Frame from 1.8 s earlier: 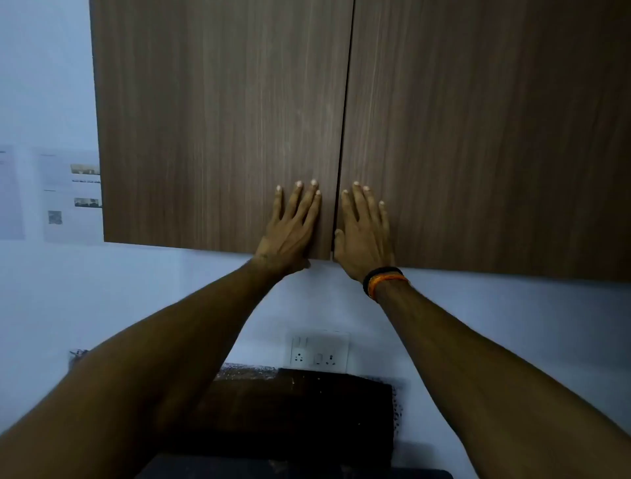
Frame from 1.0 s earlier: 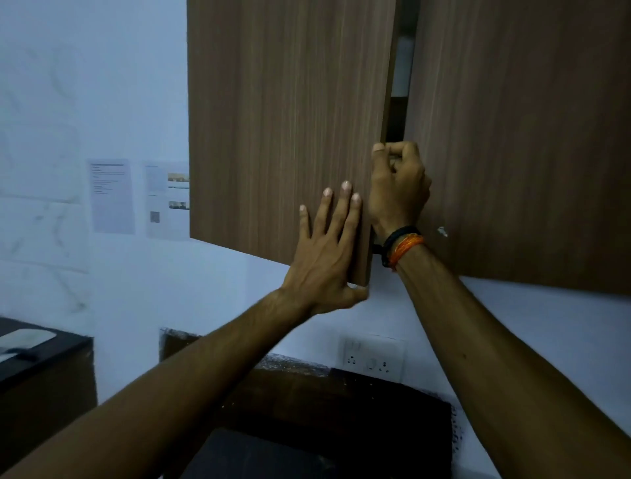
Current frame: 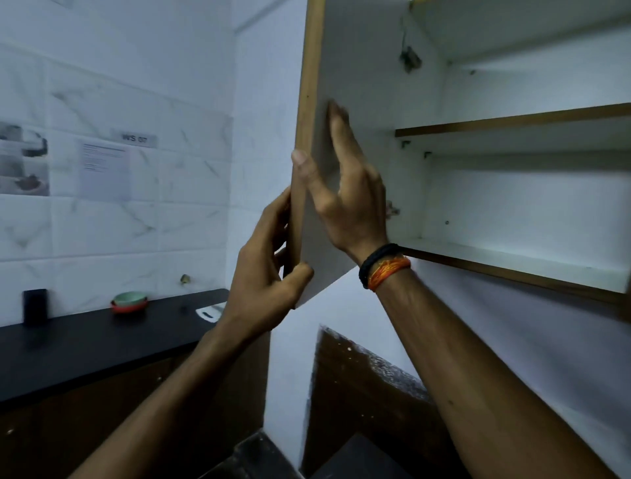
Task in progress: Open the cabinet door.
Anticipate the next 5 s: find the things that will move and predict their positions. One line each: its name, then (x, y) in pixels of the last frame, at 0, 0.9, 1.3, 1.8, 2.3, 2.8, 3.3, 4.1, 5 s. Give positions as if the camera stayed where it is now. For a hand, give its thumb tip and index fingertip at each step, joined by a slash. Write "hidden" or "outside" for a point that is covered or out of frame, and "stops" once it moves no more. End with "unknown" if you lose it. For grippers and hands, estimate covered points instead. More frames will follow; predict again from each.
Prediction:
wooden cabinet door: (347, 128) (303, 133) (301, 137) (377, 180) stops
left hand: (303, 262)/(296, 187) (219, 235)/(209, 177) (255, 227)/(224, 184) (371, 261)/(372, 212) (527, 289)/(547, 239) (623, 277)/(629, 243) outside outside unknown
right hand: (303, 150)/(340, 104) (241, 217)/(249, 174) (259, 219)/(260, 176) (408, 222)/(416, 190) (627, 246)/outside outside outside outside unknown

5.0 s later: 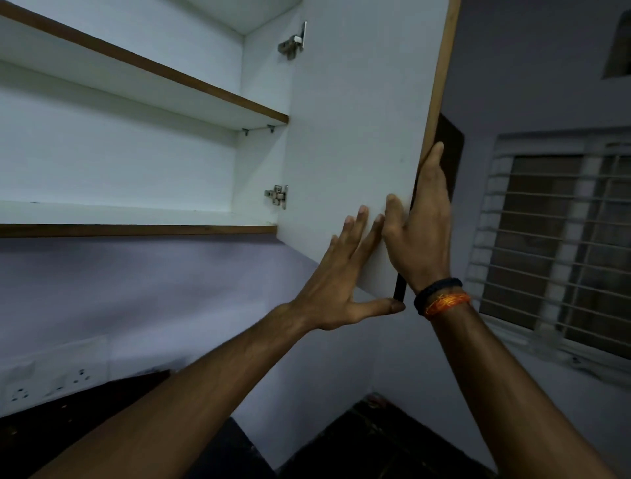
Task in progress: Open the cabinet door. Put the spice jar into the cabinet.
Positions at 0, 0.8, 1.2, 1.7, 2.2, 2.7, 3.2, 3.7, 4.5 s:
wooden cabinet door: (365, 133) (381, 155) (380, 157) (390, 167) (390, 167) hidden hidden hidden hidden
left hand: (401, 301)/(376, 216) (397, 286)/(397, 234) (388, 283)/(390, 235) (294, 288)/(293, 246) (105, 356)/(95, 307) outside outside outside outside
right hand: (399, 196)/(444, 148) (435, 236)/(444, 194) (423, 241)/(442, 197) (323, 257)/(322, 222) (145, 328)/(139, 293) outside outside outside outside

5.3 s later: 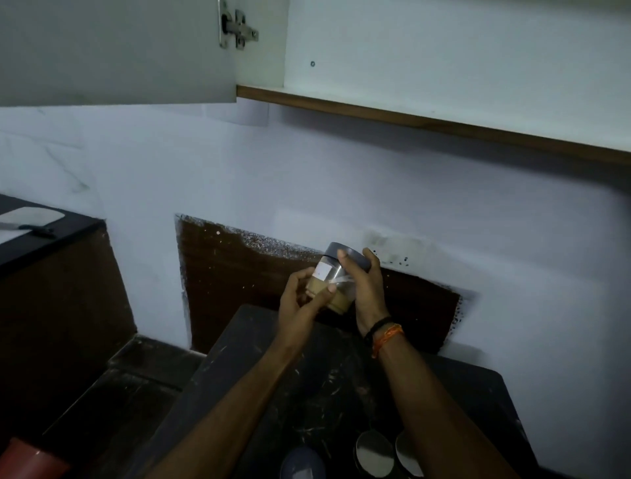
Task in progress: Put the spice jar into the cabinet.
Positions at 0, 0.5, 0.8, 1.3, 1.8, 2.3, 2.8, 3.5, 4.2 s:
gray-lidded garam masala jar: (337, 278) (370, 228) (386, 177) (414, 69) (411, 69) (397, 51) (343, 66) (323, 70) (316, 70)
left hand: (331, 290)/(318, 272) (368, 259)/(351, 214) (387, 209)/(363, 150) (413, 115)/(396, 26) (416, 35)/(409, 31) (408, 17)/(398, 22) (348, 39)/(348, 19) (323, 55)/(328, 43) (312, 58)/(315, 52)
right hand: (339, 255)/(358, 250) (393, 203)/(375, 204) (409, 143)/(397, 147) (444, 10)/(421, 35) (433, 15)/(417, 36) outside/(406, 14) (376, 79)/(384, 104) (382, 88)/(386, 106) (383, 89)/(386, 105)

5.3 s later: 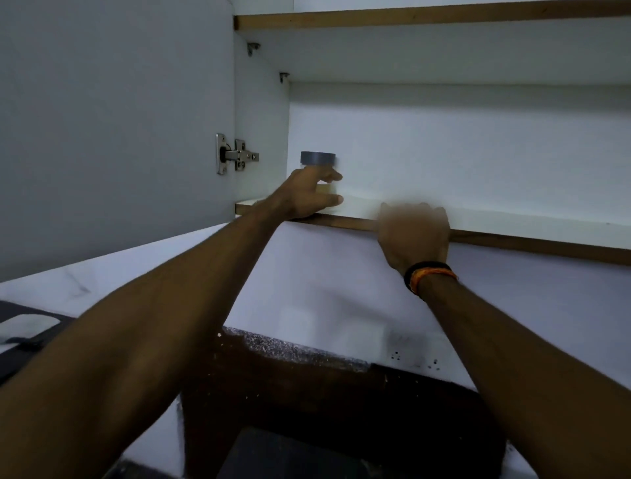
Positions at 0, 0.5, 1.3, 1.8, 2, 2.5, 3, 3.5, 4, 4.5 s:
gray-lidded black pepper jar: hidden hidden outside outside outside outside outside outside outside (392, 433)
left hand: (339, 199)/(337, 178) (320, 310)/(322, 286) outside outside outside outside outside outside outside outside/(360, 406)
right hand: (393, 212)/(401, 235) (336, 338)/(337, 303) outside outside outside outside outside outside/(376, 446) (379, 471)/(375, 442) (400, 389)/(387, 373)

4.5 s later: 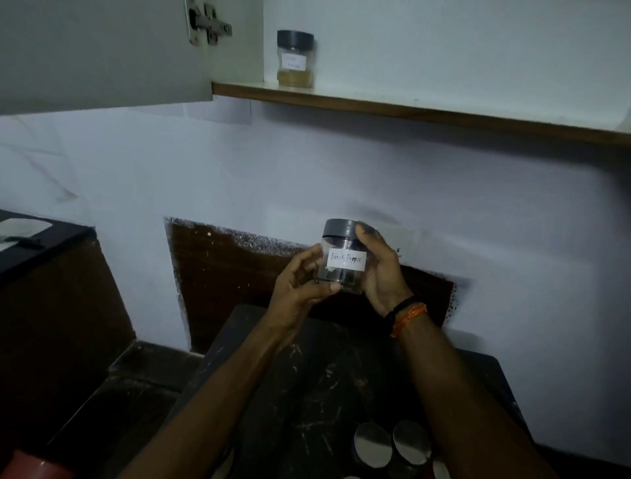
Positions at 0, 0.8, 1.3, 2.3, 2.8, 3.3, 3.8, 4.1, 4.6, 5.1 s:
gray-lidded black pepper jar: (345, 256) (374, 104) (380, 79) (348, 52) (346, 61) (339, 62) stops
left hand: (336, 289)/(325, 249) (359, 136)/(351, 95) (386, 29)/(382, 44) (348, 19)/(344, 29) (345, 36)/(345, 37) (335, 42)/(334, 45) (333, 44)/(336, 42) (336, 46)/(339, 20) (331, 96)/(331, 74) (290, 235)/(293, 212)
right hand: (355, 232)/(348, 230) (388, 69)/(374, 74) (393, 39)/(397, 40) (398, 83)/(399, 109) (401, 81)/(402, 104) (401, 81)/(402, 104) (400, 82)/(402, 104) (401, 80)/(403, 105) (375, 115)/(382, 109) (316, 230)/(310, 206)

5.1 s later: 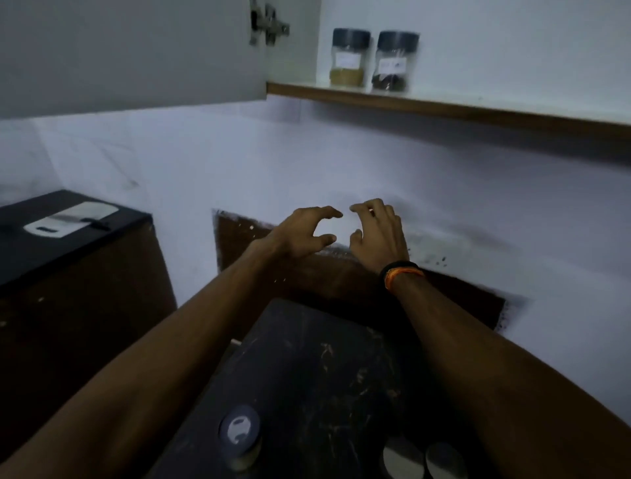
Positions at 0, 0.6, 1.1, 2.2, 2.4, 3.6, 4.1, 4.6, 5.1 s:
gray-lidded coriander powder jar: (240, 438) (240, 438) (233, 437) (334, 374) (361, 360) (433, 247) (473, 162) (498, 70) (492, 71)
left hand: (332, 238)/(337, 215) (252, 379)/(254, 368) (234, 407)/(233, 405) (315, 372)/(332, 375) (344, 363)/(354, 360) (421, 278)/(411, 234) (462, 205)/(448, 146) (482, 121)/(470, 52) (490, 43)/(470, 61)
right hand: (359, 235)/(355, 210) (285, 387)/(281, 371) (218, 454)/(250, 403) (339, 364)/(342, 340) (363, 349)/(370, 327) (456, 223)/(437, 224) (507, 128)/(481, 135) (541, 20)/(509, 35) (523, 18)/(503, 37)

